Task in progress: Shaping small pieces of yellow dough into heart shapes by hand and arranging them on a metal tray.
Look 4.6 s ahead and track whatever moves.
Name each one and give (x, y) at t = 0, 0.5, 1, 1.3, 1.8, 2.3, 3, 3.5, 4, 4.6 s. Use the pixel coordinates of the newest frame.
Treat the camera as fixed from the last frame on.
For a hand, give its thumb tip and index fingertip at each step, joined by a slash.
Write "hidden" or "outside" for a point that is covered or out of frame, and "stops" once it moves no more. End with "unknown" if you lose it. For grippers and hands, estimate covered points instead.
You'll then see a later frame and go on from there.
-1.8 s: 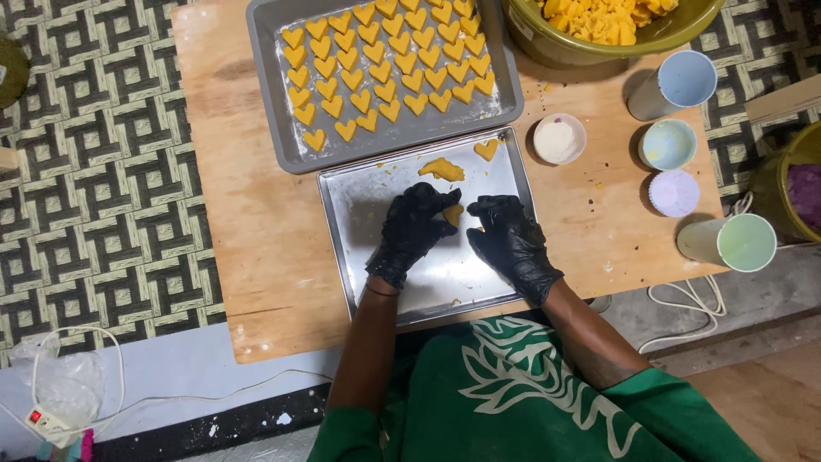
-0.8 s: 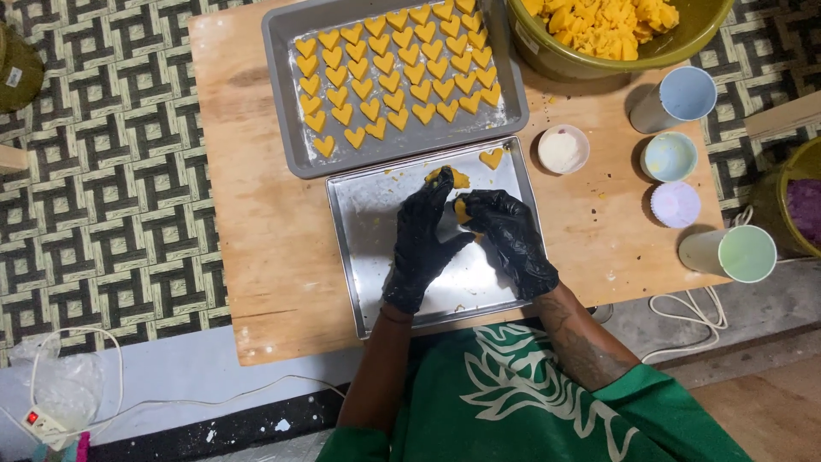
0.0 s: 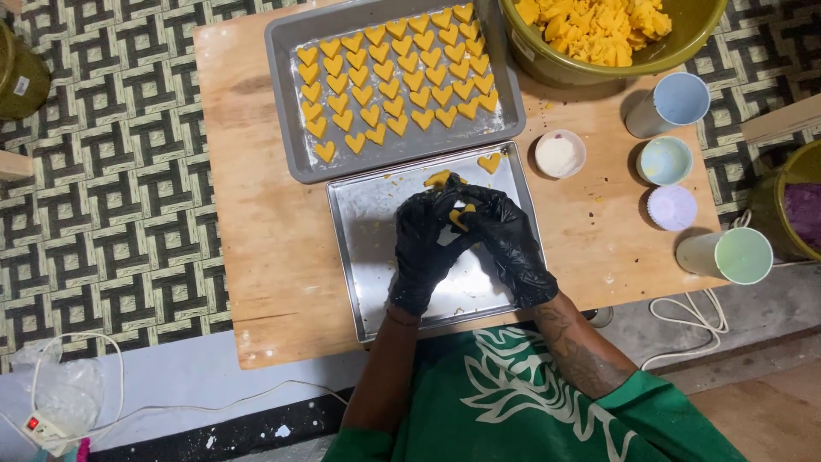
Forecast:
left hand: (486, 224)/(457, 191) (475, 222)/(463, 204) (477, 222)/(464, 208) (476, 223)/(467, 210) (475, 224)/(466, 214) (471, 225)/(467, 216) (477, 223)/(464, 207) (477, 222)/(467, 210) (475, 223)/(464, 212) (478, 229)/(473, 216)
right hand: (462, 205)/(470, 180) (456, 210)/(464, 187) (459, 209)/(466, 189) (458, 207)/(468, 188) (459, 210)/(470, 190) (456, 209)/(463, 193) (465, 210)/(472, 199) (460, 208)/(464, 200) stops

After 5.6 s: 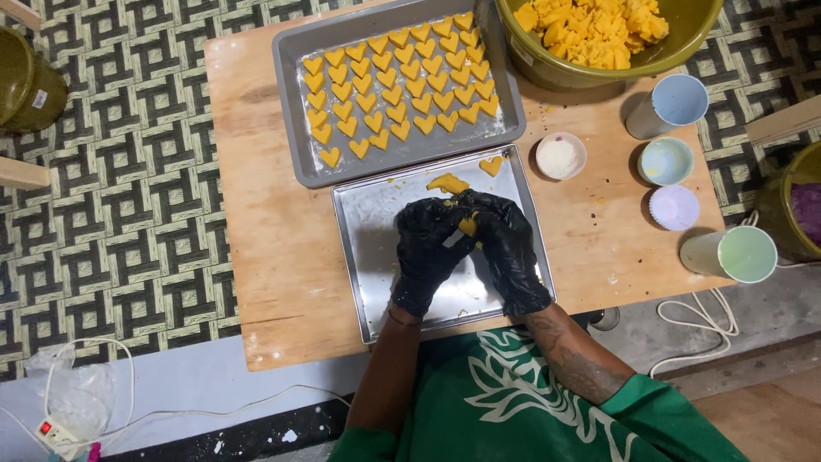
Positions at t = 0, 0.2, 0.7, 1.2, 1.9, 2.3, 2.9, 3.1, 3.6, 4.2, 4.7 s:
right hand: (480, 199)/(482, 188) (479, 208)/(480, 198) (475, 206)/(475, 194) (472, 210)/(471, 201) (468, 217)/(472, 204) (471, 223)/(476, 212) (472, 210)/(471, 210) (471, 213)/(470, 213) (468, 223)/(469, 222) (464, 247)/(465, 229) (472, 224)/(474, 215)

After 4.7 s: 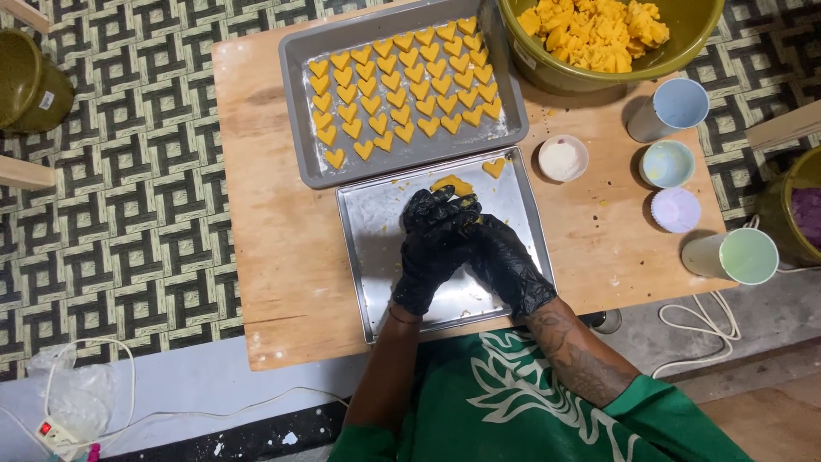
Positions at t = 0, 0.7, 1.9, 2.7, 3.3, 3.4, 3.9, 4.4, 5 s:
yellow dough heart: hidden (464, 220) (459, 222) (482, 203) (482, 204) (482, 204) (482, 204) (474, 183) (473, 178)
small metal heart cutter: hidden (464, 220) (457, 223) (417, 208) (403, 208) (398, 208) hidden hidden hidden
irregular yellow dough scrap: (453, 185) (453, 185) (453, 185) (453, 185) (440, 190) (429, 217) (425, 225) stops
left hand: (486, 240)/(475, 214) (487, 228)/(473, 199) (484, 221)/(466, 198) (438, 213)/(417, 196) (420, 208)/(395, 193) (414, 209)/(393, 194) (409, 201)/(385, 194) stops
right hand: (476, 224)/(477, 216) (464, 220)/(465, 220) (455, 231)/(459, 214) (494, 212)/(502, 189) (452, 206)/(450, 191) (458, 199)/(449, 183) (481, 251)/(479, 216) (456, 224)/(466, 187) (455, 224)/(467, 186)

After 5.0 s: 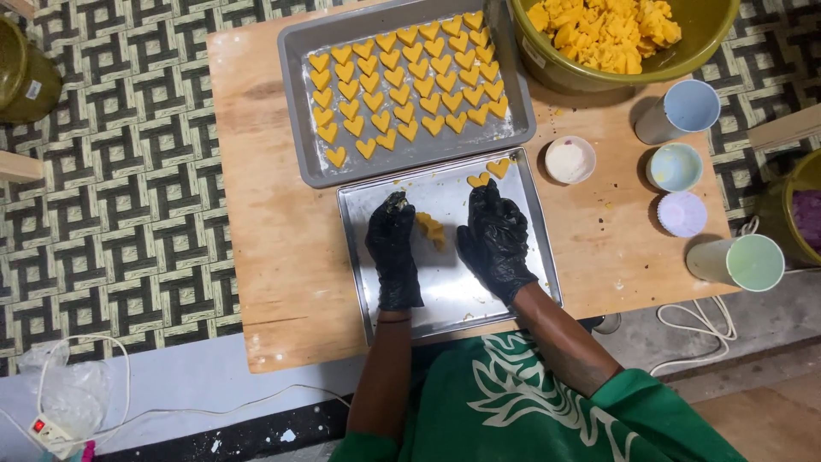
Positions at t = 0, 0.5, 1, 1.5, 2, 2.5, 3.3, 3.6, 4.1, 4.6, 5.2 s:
irregular yellow dough scrap: (430, 227) (430, 227) (430, 227) (433, 225) (439, 218) (476, 207) stops
small yellow dough lump: hidden hidden hidden hidden hidden (487, 224) (505, 241) (504, 240) (503, 239) (495, 241) hidden
left hand: (412, 207)/(393, 198) (413, 209)/(392, 199) (392, 228)/(377, 213) (407, 225)/(394, 215) (416, 222)/(401, 213) (451, 231)/(430, 209) (449, 250)/(423, 206) stops
right hand: (460, 227)/(472, 189) (454, 221)/(473, 185) (481, 231)/(486, 219) (448, 239)/(449, 224) (444, 229)/(451, 220) (481, 241)/(491, 216) (509, 212)/(492, 213) (502, 201)/(512, 240) (498, 223)/(481, 222) (497, 209)/(492, 220) (498, 208)/(504, 236)

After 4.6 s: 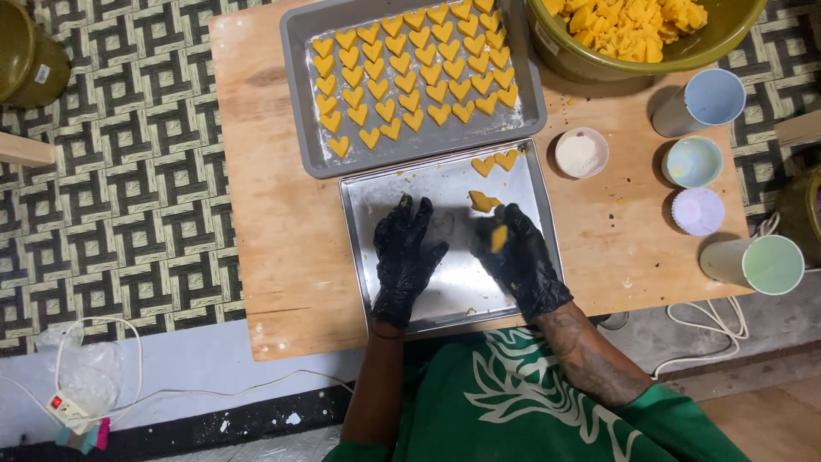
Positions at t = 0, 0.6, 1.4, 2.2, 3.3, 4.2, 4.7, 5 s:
small yellow dough lump: (499, 237) hidden hidden (482, 227) hidden hidden (455, 224) (455, 224)
left hand: (446, 247)/(428, 201) (447, 244)/(428, 202) (446, 246)/(429, 204) (462, 239)/(440, 202) (445, 235)/(440, 232) (446, 229)/(443, 222) (446, 234)/(444, 232) (452, 234)/(447, 234)
right hand: (502, 205)/(496, 216) (504, 204)/(508, 233) (503, 206)/(509, 251) (495, 208)/(490, 192) (451, 223)/(450, 209) (442, 215)/(439, 213) (452, 224)/(456, 208) (448, 224)/(453, 213)

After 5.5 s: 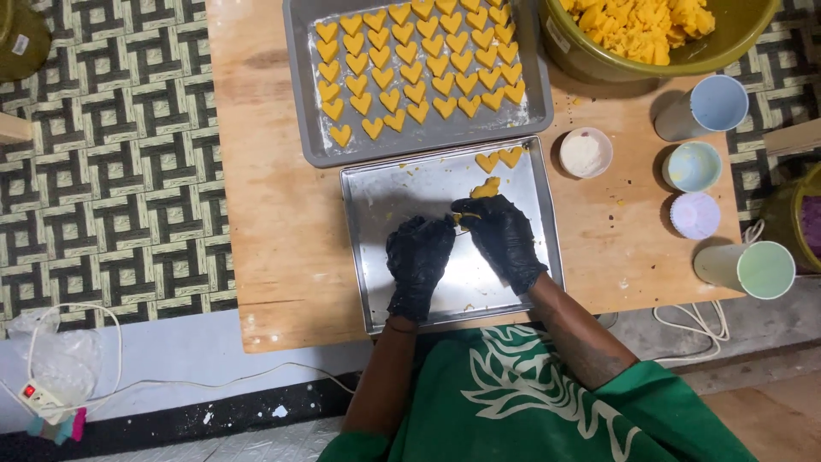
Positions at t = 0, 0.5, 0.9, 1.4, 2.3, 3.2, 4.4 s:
left hand: (454, 226)/(445, 227) (458, 234)/(457, 219) (456, 230)/(457, 209) (468, 234)/(463, 204) (470, 230)/(455, 215) (464, 236)/(452, 225) (465, 228)/(457, 220)
right hand: (457, 217)/(462, 203) (468, 203)/(477, 201) (479, 204)/(490, 201) (466, 211)/(470, 205) (468, 215)/(477, 211) (479, 207)/(482, 202) (480, 223)/(484, 209)

